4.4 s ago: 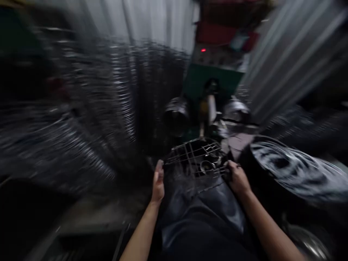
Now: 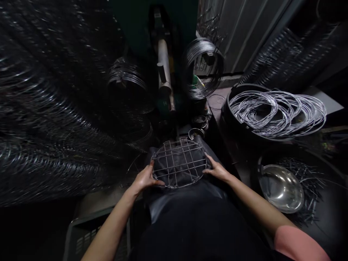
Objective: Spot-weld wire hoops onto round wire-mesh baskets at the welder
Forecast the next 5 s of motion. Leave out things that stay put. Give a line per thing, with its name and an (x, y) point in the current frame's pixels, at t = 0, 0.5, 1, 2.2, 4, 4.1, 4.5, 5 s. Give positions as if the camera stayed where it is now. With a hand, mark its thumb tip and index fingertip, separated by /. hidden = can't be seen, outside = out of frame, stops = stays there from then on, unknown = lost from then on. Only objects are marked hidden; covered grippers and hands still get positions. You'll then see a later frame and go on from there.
round wire-mesh basket: (179, 164) (180, 165) (176, 165) (177, 162) hidden (179, 157) (177, 163) (176, 161)
wire hoop: hidden hidden (139, 134) (177, 162) hidden hidden hidden hidden
wire hoop: hidden hidden hidden hidden hidden hidden (206, 71) (178, 159)
left hand: (163, 182)/(154, 159) (146, 174)/(138, 154) (98, 148)/(107, 141) (152, 158)/(153, 152) unknown
right hand: (204, 171)/(204, 152) (205, 173)/(205, 158) (205, 138)/(202, 128) (202, 152)/(200, 147) (220, 104)/(219, 108) (224, 104)/(223, 108) (240, 88)/(238, 92) (201, 142)/(200, 139)

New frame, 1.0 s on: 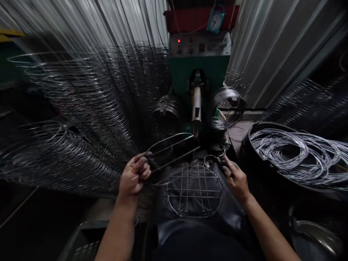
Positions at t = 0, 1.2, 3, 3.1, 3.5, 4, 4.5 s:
round wire-mesh basket: (194, 190) (193, 187) hidden (195, 182) (193, 189) stops
wire hoop: (172, 154) (193, 187) hidden hidden hidden hidden hidden
wire hoop: hidden hidden hidden hidden (230, 113) (194, 184) (194, 186)
left hand: (145, 159)/(149, 155) (171, 177)/(172, 171) unknown
right hand: (225, 169)/(222, 158) (219, 183)/(217, 176) (240, 138)/(239, 141) (244, 139)/(243, 142) (260, 129)/(258, 132) (220, 171)/(218, 169) (219, 181)/(216, 175)

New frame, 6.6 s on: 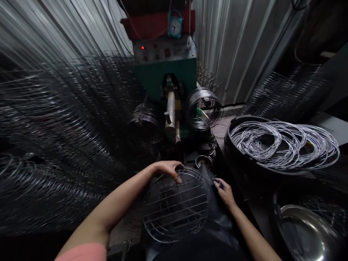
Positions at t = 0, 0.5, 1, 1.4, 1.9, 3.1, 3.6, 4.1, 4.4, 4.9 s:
round wire-mesh basket: (176, 205) (170, 163) (174, 163) (175, 161) (174, 156) (175, 149) (173, 151) (172, 152) (174, 166) (177, 163)
left hand: (179, 183)/(185, 171) (170, 173)/(168, 149) (174, 170)/(173, 149) (175, 167)/(171, 146) (174, 159)/(170, 140) (173, 152)/(169, 136) (167, 162)/(161, 139) (165, 164)/(154, 149) (171, 176)/(166, 155) (174, 172)/(170, 152)
right hand: (214, 181)/(213, 179) (187, 176)/(183, 175) (185, 170)/(178, 165) (184, 165)/(177, 163) (180, 156)/(176, 154) (206, 168)/(206, 167) (210, 175)/(210, 174) (207, 184)/(206, 180) (185, 176)/(181, 177) (184, 169)/(180, 169)

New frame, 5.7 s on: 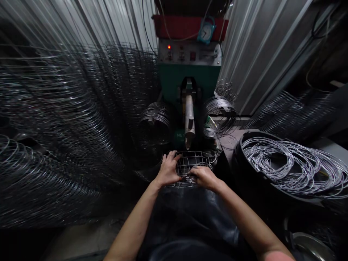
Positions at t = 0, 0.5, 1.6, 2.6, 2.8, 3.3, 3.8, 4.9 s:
round wire-mesh basket: (186, 169) (187, 162) (185, 152) (186, 167) (186, 172) (189, 170) (189, 165) (186, 150)
left hand: (183, 176)/(181, 155) (183, 166)/(181, 147) (183, 152)/(178, 136) unknown
right hand: (193, 177)/(187, 174) (192, 166)/(186, 163) (209, 183)/(207, 181) (207, 190)/(202, 186) (193, 183)/(189, 183) (195, 178)/(185, 172) (190, 169)/(186, 167) (206, 165)/(205, 165)

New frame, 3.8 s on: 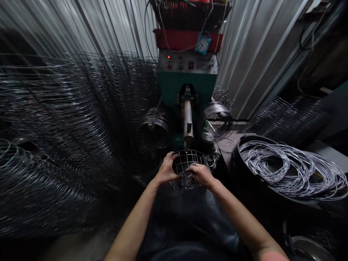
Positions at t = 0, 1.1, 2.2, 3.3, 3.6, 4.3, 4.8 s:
round wire-mesh basket: (188, 168) (184, 154) (181, 174) (185, 168) (185, 166) (184, 163) (184, 160)
left hand: (180, 176)/(178, 155) (181, 159)/(177, 142) (177, 183)/(175, 161) (182, 171)/(180, 152) (181, 170)/(180, 151) (182, 164)/(179, 147) (183, 164)/(178, 146)
right hand: (189, 173)/(185, 171) (204, 168)/(203, 168) (188, 180)/(183, 179) (189, 169)/(184, 167) (189, 169)/(184, 166) (188, 162)/(184, 159) (203, 179)/(202, 179)

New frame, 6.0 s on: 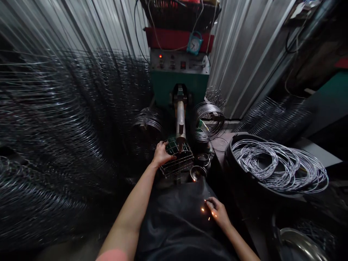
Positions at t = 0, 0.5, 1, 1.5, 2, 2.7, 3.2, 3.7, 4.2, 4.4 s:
round wire-mesh basket: (176, 157) (175, 157) (175, 168) (178, 175) (176, 173) (177, 168) (176, 163) (175, 159) (176, 157) (176, 159)
left hand: (174, 158)/(169, 143) (169, 169)/(159, 147) (169, 176)/(160, 157) (178, 184)/(177, 161) (176, 179)/(175, 158) (177, 169)/(176, 151) (178, 164)/(175, 148) (178, 156)/(173, 142) stops
right hand: (206, 201)/(205, 202) (210, 206)/(208, 204) (201, 200)/(198, 197) (183, 179)/(179, 178) (183, 178)/(179, 177) (182, 168)/(178, 167) (182, 162)/(178, 161) (193, 170)/(191, 171) (203, 199)/(199, 197) (205, 202)/(200, 199)

